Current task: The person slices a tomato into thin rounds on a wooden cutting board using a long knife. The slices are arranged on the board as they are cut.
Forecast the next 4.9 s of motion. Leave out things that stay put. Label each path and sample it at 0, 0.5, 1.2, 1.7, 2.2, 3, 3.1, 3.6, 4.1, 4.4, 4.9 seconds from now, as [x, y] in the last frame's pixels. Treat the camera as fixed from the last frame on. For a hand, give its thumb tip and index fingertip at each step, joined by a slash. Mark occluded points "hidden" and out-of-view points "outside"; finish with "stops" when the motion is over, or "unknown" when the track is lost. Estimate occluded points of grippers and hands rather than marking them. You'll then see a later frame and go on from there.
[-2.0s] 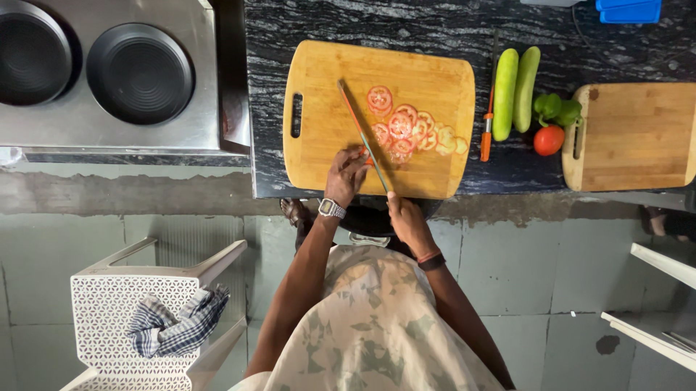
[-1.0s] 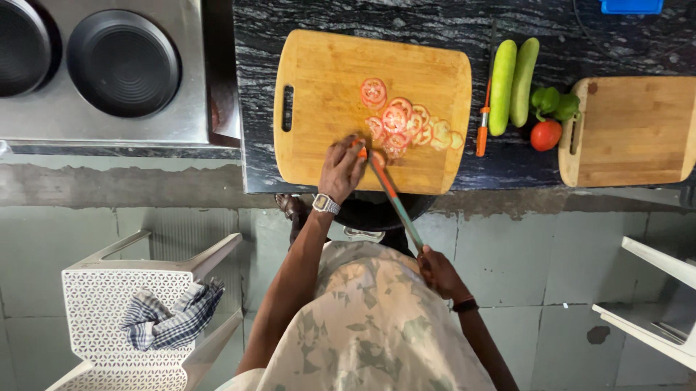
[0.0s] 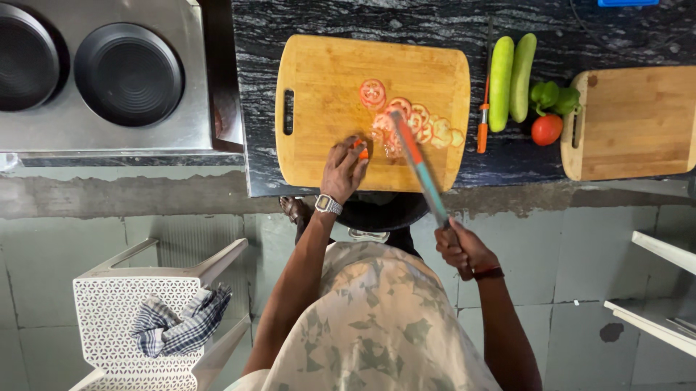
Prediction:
long knife with orange and teal blade: [424, 178] [429, 167] [348, 104] [347, 104] [348, 104] [350, 111] [350, 113] [361, 135] [378, 174] [389, 201] [397, 215]
right hand: [454, 217]/[448, 246] [454, 208]/[446, 235] [375, 151]/[377, 176] [373, 148]/[376, 174] [374, 149]/[377, 175] [376, 156]/[379, 182] [377, 158]/[380, 184] [387, 181]/[388, 205] [404, 218]/[406, 239] [415, 245]/[418, 261] [423, 256]/[424, 272]

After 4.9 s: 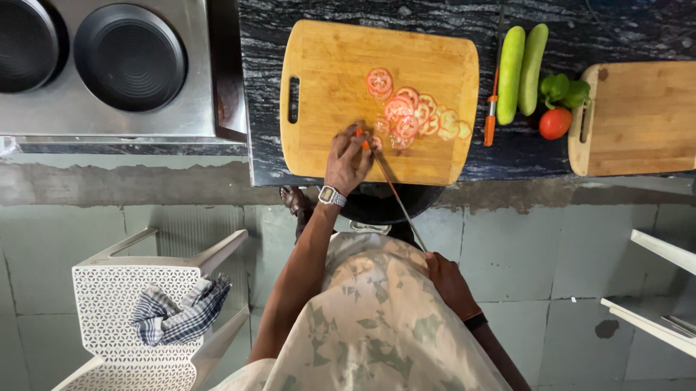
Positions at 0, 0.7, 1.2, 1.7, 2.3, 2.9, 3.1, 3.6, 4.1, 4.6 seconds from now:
long knife with orange and teal blade: [403, 210] [405, 191] [395, 155] [395, 145] [378, 161] [372, 155] [371, 154] [374, 158] [371, 154] [363, 147]
partly sliced red tomato: [362, 139] [357, 137] [372, 140] [362, 142] [359, 158] [359, 158] [359, 157] [357, 158] [358, 158] [354, 148]
left hand: [368, 151]/[366, 135] [363, 148]/[350, 127] [376, 153]/[366, 129] [362, 150]/[361, 136] [362, 167]/[355, 151] [362, 165]/[360, 148] [360, 165]/[359, 147] [359, 165]/[359, 149] [358, 164]/[358, 149] [358, 156]/[354, 140]
right hand: [429, 252]/[429, 268] [425, 234]/[426, 249] [418, 205]/[414, 223] [415, 202]/[408, 220] [398, 205]/[395, 218] [393, 199]/[393, 216] [393, 199]/[394, 215] [394, 200]/[397, 217] [392, 199]/[394, 214] [381, 203]/[393, 207]

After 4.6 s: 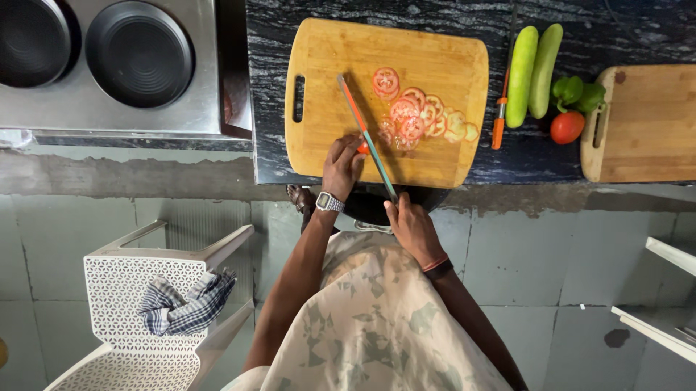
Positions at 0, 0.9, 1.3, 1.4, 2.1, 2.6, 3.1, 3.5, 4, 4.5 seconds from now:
long knife with orange and teal blade: [371, 146] [358, 121] [356, 122] [358, 127] [387, 190] [405, 174] [489, 222] [490, 223] [390, 147] [386, 147]
partly sliced red tomato: [361, 147] [361, 145] [361, 144] [363, 143] [354, 139] [358, 142] [433, 192] [442, 202] [368, 144] [366, 139]
left hand: [365, 154]/[362, 138] [363, 153]/[363, 140] [363, 153]/[360, 142] [362, 152]/[359, 141] [355, 151]/[361, 130] [365, 148]/[356, 129] [433, 208]/[444, 191] [432, 212]/[447, 199] [366, 155]/[368, 137] [370, 150]/[375, 133]
right hand: [387, 203]/[399, 206] [372, 178]/[386, 178] [372, 179]/[385, 177] [375, 185]/[387, 184] [401, 233]/[412, 230] [414, 222]/[417, 224] [501, 261]/[486, 282] [489, 261]/[483, 282] [406, 194]/[402, 207] [405, 193]/[402, 206]

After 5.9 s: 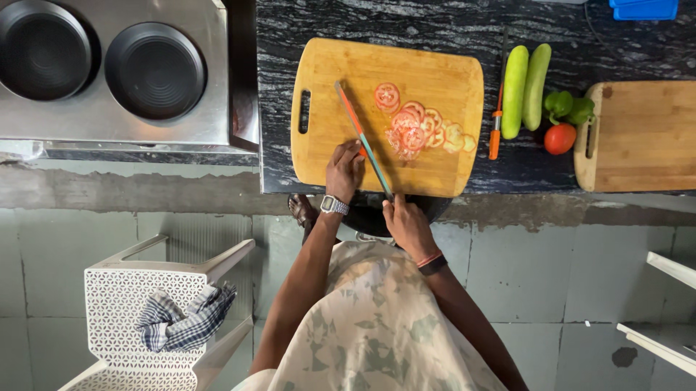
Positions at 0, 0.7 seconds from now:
long knife with orange and teal blade: [368, 149] [364, 131]
right hand: [384, 203]/[394, 195] [377, 187]/[388, 189]

